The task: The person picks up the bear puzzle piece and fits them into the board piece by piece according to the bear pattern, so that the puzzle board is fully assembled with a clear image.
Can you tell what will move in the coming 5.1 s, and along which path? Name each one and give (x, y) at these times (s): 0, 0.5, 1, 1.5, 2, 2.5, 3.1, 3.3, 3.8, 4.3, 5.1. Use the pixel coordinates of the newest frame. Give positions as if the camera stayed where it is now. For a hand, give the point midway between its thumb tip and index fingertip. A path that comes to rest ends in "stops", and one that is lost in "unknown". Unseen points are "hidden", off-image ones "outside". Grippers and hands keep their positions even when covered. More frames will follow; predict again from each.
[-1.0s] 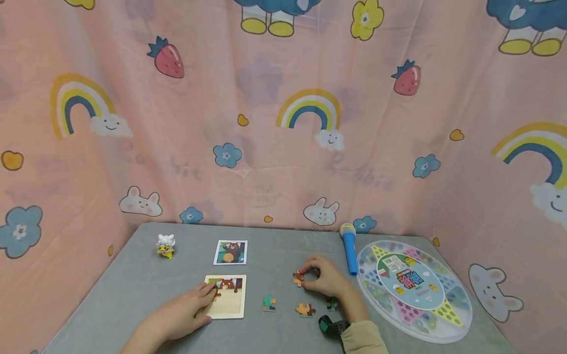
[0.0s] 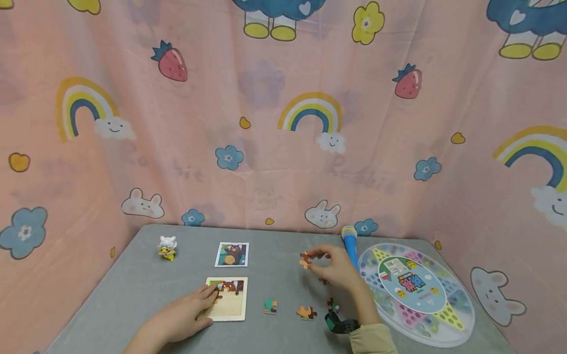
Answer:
brown and orange puzzle piece: (305, 260) (302, 257) (277, 268) (247, 278) (223, 298) stops
right hand: (314, 259) (311, 257) (287, 268) (256, 282) (237, 296) (236, 296) (235, 297) (235, 297) (236, 298) (235, 296) (259, 288)

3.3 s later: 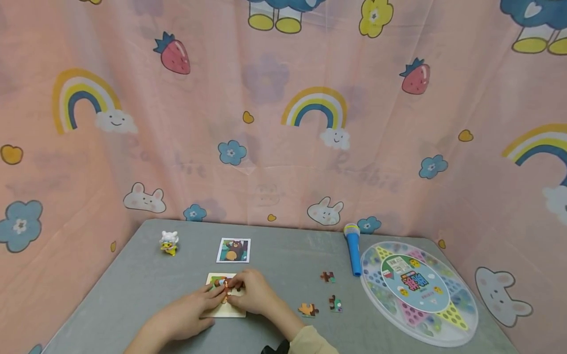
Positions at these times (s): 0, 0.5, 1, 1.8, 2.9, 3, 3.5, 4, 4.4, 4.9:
right hand: (237, 293) (237, 294) (236, 292) (261, 284) (341, 275) stops

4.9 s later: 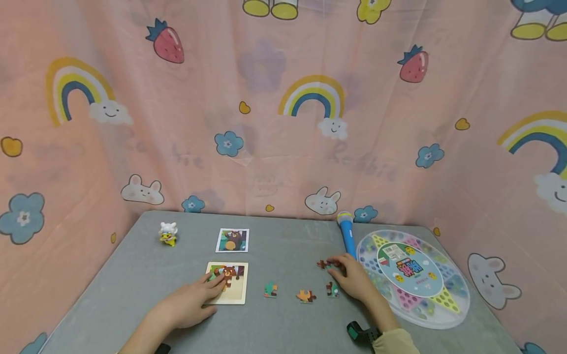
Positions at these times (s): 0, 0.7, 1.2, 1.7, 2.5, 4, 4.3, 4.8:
dark brown puzzle piece: (324, 264) (325, 264) (329, 252) (320, 257) (266, 268) (239, 279) stops
right hand: (336, 264) (336, 264) (341, 252) (332, 259) (278, 268) (248, 282) stops

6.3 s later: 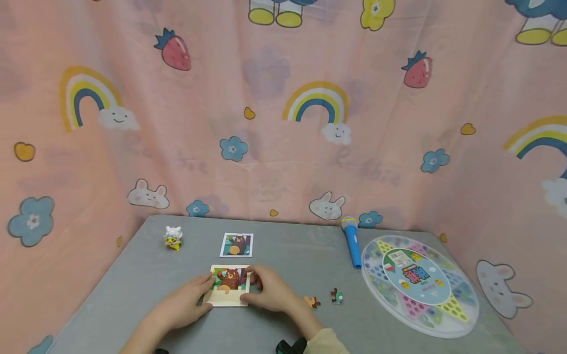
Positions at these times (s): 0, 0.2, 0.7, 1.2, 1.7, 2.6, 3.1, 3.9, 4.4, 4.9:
green puzzle piece: (274, 295) (274, 295) (274, 295) (274, 295) (274, 296) (274, 295) (275, 294) (283, 275) (272, 279) (243, 281)
right hand: (252, 283) (266, 270) (293, 286) (287, 300) (288, 300) (285, 298) (286, 295) (295, 277) (283, 280) (256, 282)

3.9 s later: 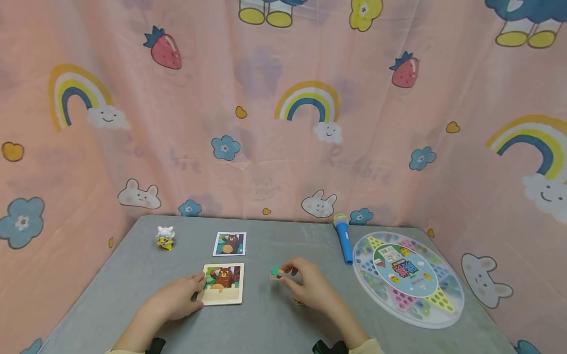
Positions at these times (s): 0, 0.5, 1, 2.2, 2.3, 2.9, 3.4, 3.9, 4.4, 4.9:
green puzzle piece: (276, 272) (265, 276) (236, 279) (209, 288) (210, 288) (209, 289) (208, 293) stops
right hand: (288, 274) (276, 277) (250, 280) (224, 291) (224, 292) (223, 291) (225, 294) (246, 285) (287, 278) (309, 277)

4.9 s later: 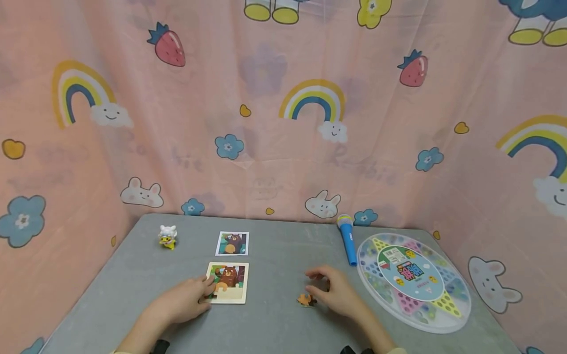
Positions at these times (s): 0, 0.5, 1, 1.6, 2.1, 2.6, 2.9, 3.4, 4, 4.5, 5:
orange bear belly puzzle piece: (306, 299) (306, 300) (306, 300) (306, 300) (306, 299) (310, 290) (310, 284) (311, 281) (278, 274) (235, 285) (224, 292)
right hand: (313, 279) (313, 290) (315, 298) (316, 298) (316, 298) (321, 290) (320, 285) (322, 283) (288, 276) (249, 286) (238, 293)

